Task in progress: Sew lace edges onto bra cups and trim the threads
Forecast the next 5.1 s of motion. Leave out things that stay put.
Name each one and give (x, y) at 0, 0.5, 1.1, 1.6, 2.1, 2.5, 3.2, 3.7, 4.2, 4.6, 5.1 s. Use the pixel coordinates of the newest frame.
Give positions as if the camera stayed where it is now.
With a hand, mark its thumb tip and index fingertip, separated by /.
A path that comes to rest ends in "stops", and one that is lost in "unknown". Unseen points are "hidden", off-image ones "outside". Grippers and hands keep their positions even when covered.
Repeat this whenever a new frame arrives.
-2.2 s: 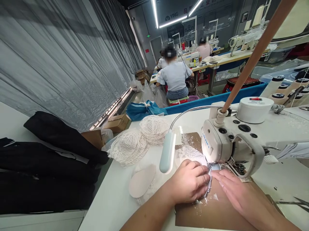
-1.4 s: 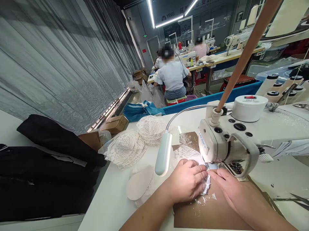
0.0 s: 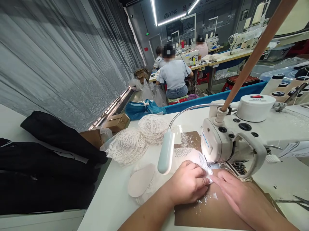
white lace bra cup: (194, 158) (193, 157) (189, 153) (187, 151) (177, 151) stops
white lace bra cup: (143, 182) (143, 182) (143, 182) (143, 182) (142, 193) (210, 216) (210, 205) (219, 205) (216, 205) (203, 197) (199, 197)
left hand: (210, 188)/(210, 182) (210, 190)/(210, 185) (206, 179)/(208, 172) (194, 167)/(195, 160) (138, 184)/(136, 182) (201, 208)/(200, 194) (204, 186)/(190, 178) (201, 172)/(204, 173) (212, 193)/(210, 175) (202, 182)/(208, 168) (213, 195)/(211, 178)

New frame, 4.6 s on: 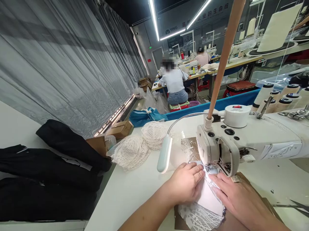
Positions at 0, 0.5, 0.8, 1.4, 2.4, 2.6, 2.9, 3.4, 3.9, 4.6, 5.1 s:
white lace bra cup: (203, 201) (199, 201) (198, 200) (199, 196) (200, 192) (200, 189) (200, 185) (197, 175) (196, 171) stops
left hand: (200, 186)/(206, 172) (211, 198)/(209, 182) (209, 197)/(208, 183) (206, 191)/(205, 177) (206, 187)/(210, 177) (204, 185)/(210, 177) (205, 182)/(208, 173) (204, 185)/(205, 171) (205, 192)/(204, 184) (200, 183)/(201, 184) (206, 195)/(210, 182)
right hand: (218, 185)/(209, 177) (224, 183)/(213, 177) (224, 187)/(210, 180) (225, 186)/(209, 176) (224, 184)/(210, 176) (224, 185)/(210, 178) (225, 188)/(210, 178) (224, 185)/(209, 175) (225, 187)/(209, 176) (225, 187)/(208, 177) (232, 193)/(210, 182)

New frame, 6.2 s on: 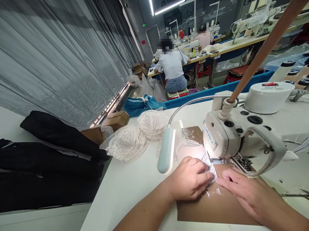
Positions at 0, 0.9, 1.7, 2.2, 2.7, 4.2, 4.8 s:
white lace bra cup: (196, 158) (195, 156) (190, 149) (190, 147) (199, 171) (203, 175) (200, 169)
left hand: (211, 185)/(215, 176) (211, 182)/(215, 171) (205, 170)/(211, 164) (205, 169)/(206, 160) (203, 206)/(207, 192) (210, 198)/(202, 187) (218, 194)/(216, 172)
right hand: (237, 188)/(215, 181) (238, 188)/(216, 181) (234, 176)/(214, 165) (233, 178)/(212, 165) (228, 178)/(216, 174) (231, 200)/(228, 204) (240, 200)/(224, 194)

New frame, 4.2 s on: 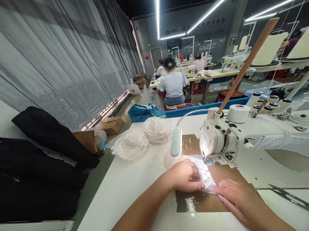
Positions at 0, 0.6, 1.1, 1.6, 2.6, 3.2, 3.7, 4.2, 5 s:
white lace bra cup: (199, 173) (197, 169) (197, 166) (191, 155) (199, 178) (203, 203) (207, 212) (207, 218) (206, 215)
black thread scissors: (288, 196) (288, 196) (288, 196) (288, 196) (288, 196) (261, 195) (235, 194) (217, 192) (219, 190)
left hand: (205, 190)/(198, 183) (211, 188)/(209, 171) (207, 182)/(207, 170) (198, 168)/(202, 162) (198, 187)/(204, 189) (202, 186)/(199, 168) (212, 193)/(209, 189) (215, 198)/(207, 202) (213, 194)/(204, 197)
right hand: (221, 193)/(219, 197) (228, 194)/(215, 190) (223, 190)/(216, 191) (217, 175)/(206, 173) (260, 191)/(251, 178) unknown

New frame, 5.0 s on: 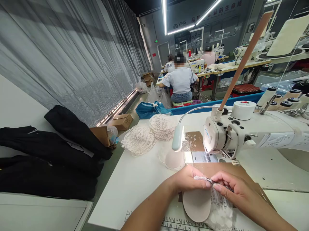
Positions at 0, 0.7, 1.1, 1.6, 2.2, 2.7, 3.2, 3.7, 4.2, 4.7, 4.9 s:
white lace bra cup: (173, 159) (173, 159) (173, 159) (173, 159) (173, 159) (180, 174) (189, 192) (188, 190) (189, 186) stops
white lace bra cup: (205, 205) (204, 206) (205, 210) (214, 208) (218, 213) (211, 197) (226, 206) stops
black thread scissors: (218, 184) (218, 184) (215, 184) (233, 196) (245, 209) (230, 193) (218, 180) (209, 172) (210, 174) (206, 172) (207, 172)
left hand: (212, 187)/(204, 190) (213, 190)/(197, 191) (216, 194)/(209, 196) (193, 177)/(197, 169) (211, 199)/(207, 184) unknown
right hand: (212, 182)/(211, 188) (211, 182)/(211, 190) (210, 184)/(208, 184) (223, 190)/(225, 200) (232, 202)/(232, 211) (217, 212)/(210, 211) (208, 179)/(208, 178) (204, 172)/(204, 179) (206, 177)/(203, 179) (204, 176)/(205, 183) (203, 175)/(199, 169)

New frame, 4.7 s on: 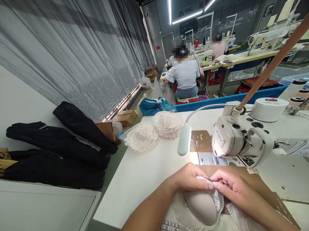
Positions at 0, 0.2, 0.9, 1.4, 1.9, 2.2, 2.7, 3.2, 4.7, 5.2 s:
white lace bra cup: (201, 204) (201, 204) (206, 209) (208, 203) (210, 201) (212, 201) (211, 202) (210, 204) outside outside
left hand: (216, 191)/(209, 190) (216, 188)/(214, 186) (206, 188)/(208, 170) (214, 187)/(210, 182) (214, 183)/(213, 184) (217, 188)/(214, 188) (217, 191)/(212, 191) (221, 196)/(203, 193) (199, 166)/(200, 171) (208, 224)/(200, 209)
right hand: (212, 181)/(213, 189) (211, 180)/(207, 172) (210, 181)/(215, 189) (217, 176)/(211, 176) (218, 181)/(212, 181) (215, 182)/(213, 187) (216, 183)/(215, 191) (213, 181)/(216, 190) unknown

